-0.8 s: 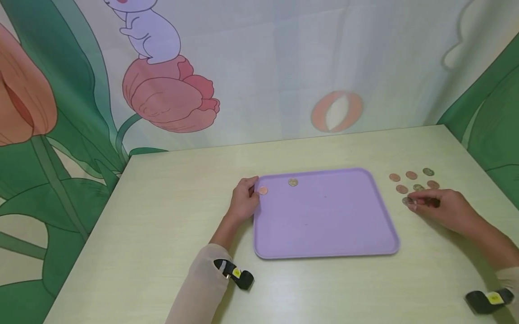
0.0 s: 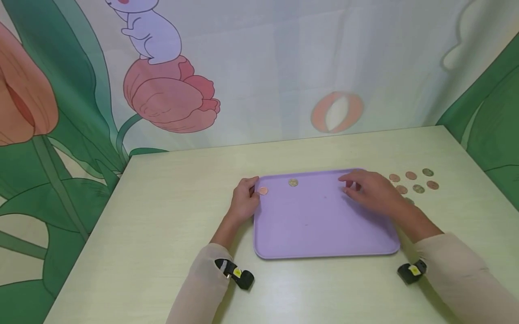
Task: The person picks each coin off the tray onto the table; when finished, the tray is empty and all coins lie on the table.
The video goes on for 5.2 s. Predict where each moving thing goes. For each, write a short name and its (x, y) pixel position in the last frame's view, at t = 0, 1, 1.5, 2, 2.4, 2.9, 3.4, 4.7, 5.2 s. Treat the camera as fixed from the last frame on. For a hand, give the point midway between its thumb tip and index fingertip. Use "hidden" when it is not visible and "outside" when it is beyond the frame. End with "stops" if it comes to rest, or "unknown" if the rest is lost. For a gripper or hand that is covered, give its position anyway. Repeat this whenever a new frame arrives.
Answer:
gold coin: (293, 183) (292, 182) (293, 185) (294, 185) (295, 185) (298, 185) (304, 182) (366, 174) (407, 180)
right hand: (336, 183) (291, 181) (292, 183) (291, 183) (291, 185) (293, 184) (299, 181) (357, 174) (394, 179)

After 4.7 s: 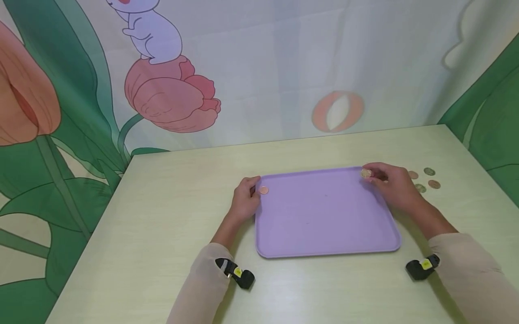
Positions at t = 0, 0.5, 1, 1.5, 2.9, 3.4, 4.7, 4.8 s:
gold coin: (367, 173) (409, 179) (429, 197) stops
right hand: (358, 173) (395, 179) (415, 194) (416, 197) (275, 184) (264, 187) (264, 184) (267, 183)

